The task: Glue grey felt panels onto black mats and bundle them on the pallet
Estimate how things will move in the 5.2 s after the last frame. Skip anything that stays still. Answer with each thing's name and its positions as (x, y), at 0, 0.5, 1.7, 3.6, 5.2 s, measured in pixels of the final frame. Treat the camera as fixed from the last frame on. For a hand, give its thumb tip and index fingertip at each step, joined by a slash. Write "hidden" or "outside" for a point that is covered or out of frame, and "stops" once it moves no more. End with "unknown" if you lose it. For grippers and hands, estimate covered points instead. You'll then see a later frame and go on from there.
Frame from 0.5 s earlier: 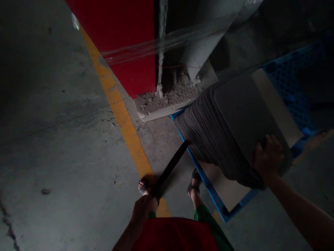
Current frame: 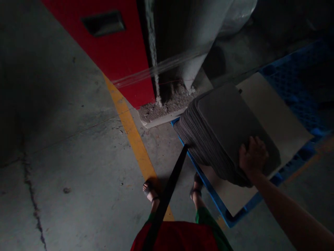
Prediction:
black fabric strap: hidden hidden (245, 131) (249, 110) (255, 121)
right hand: (242, 144)/(252, 137) (242, 145)/(248, 137) (232, 144)/(239, 135) (250, 109)/(243, 112) (250, 130)/(250, 128)

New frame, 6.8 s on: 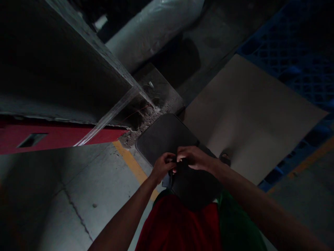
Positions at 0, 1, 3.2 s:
left hand: (174, 164)/(175, 157) (170, 166)/(170, 171) unknown
right hand: (181, 163)/(179, 165) (189, 144)/(191, 145) (178, 158)/(177, 157)

